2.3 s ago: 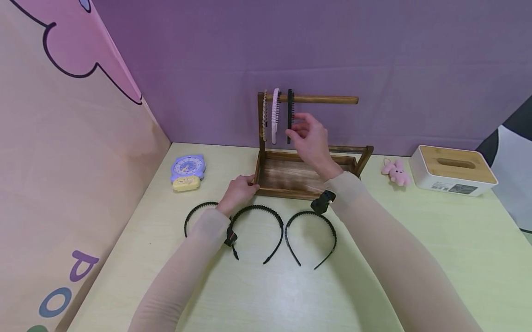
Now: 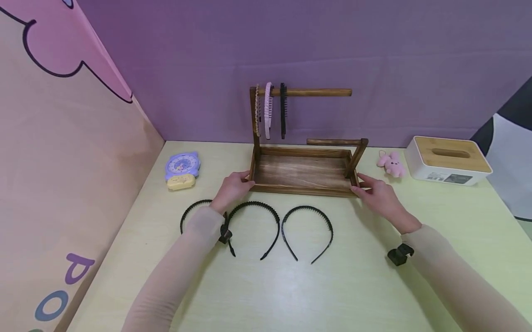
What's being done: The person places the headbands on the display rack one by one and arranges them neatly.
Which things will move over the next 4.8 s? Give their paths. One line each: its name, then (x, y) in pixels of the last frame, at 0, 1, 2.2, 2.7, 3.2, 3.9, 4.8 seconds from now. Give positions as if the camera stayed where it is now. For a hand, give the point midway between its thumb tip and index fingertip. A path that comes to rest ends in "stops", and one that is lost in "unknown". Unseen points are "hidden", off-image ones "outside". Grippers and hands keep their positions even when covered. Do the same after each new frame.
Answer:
dark patterned headband: (201, 201) (201, 201) (201, 201) (203, 204) (205, 199) (216, 185) (261, 163)
left hand: (264, 176) (251, 186) (235, 225) (234, 223) (230, 215) (236, 203) (277, 188)

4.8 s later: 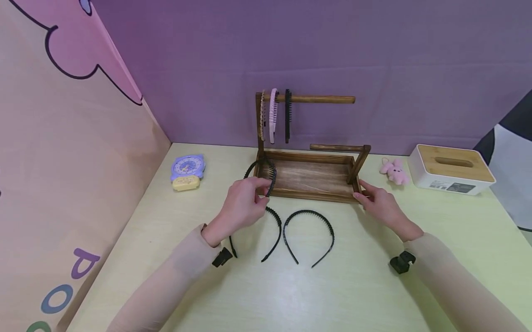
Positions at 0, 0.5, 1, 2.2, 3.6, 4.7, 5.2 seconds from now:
dark patterned headband: (267, 162) (294, 152) (308, 143) (349, 144) (361, 149) stops
left hand: (280, 191) (300, 180) (314, 170) (349, 173) (363, 181) (366, 181) (356, 179)

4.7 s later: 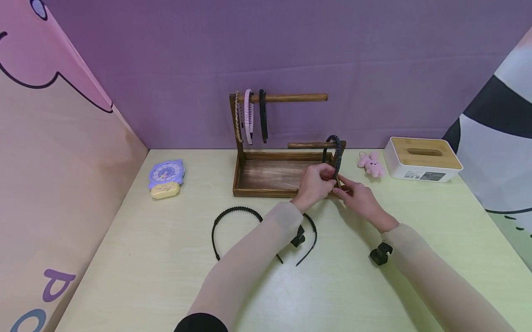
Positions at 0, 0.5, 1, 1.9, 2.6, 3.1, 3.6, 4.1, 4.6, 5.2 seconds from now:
thick black headband: (238, 208) (238, 208) (238, 208) (238, 208) (238, 208) (238, 208) (238, 208) (226, 212) (228, 207) (235, 202)
left hand: (343, 176) (334, 175) (312, 174) (278, 191) (268, 228) (270, 240) (271, 237) (263, 240) (262, 229) (268, 220)

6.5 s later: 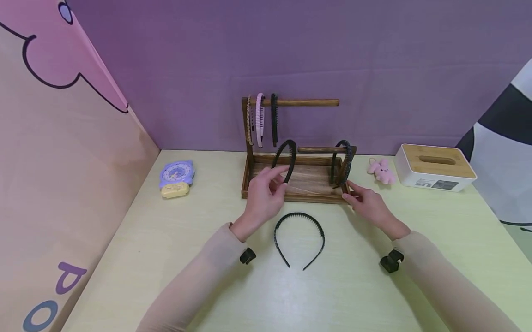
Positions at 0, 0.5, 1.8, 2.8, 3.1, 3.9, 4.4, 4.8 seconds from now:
thick black headband: (292, 146) (306, 140) (328, 146) stops
left hand: (297, 176) (307, 171) (329, 180) (332, 185) stops

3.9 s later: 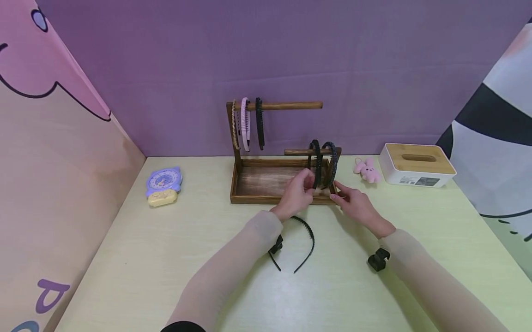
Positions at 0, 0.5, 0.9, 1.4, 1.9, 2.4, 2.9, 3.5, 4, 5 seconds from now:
thin black toothed headband: (302, 219) (302, 219) (302, 219) (302, 219) (302, 219) (302, 219) (302, 219) (302, 219) (302, 219) (279, 220)
left hand: (322, 186) (322, 187) (323, 187) (323, 188) (323, 187) (310, 187) (309, 193) (312, 218) (311, 244) (310, 252)

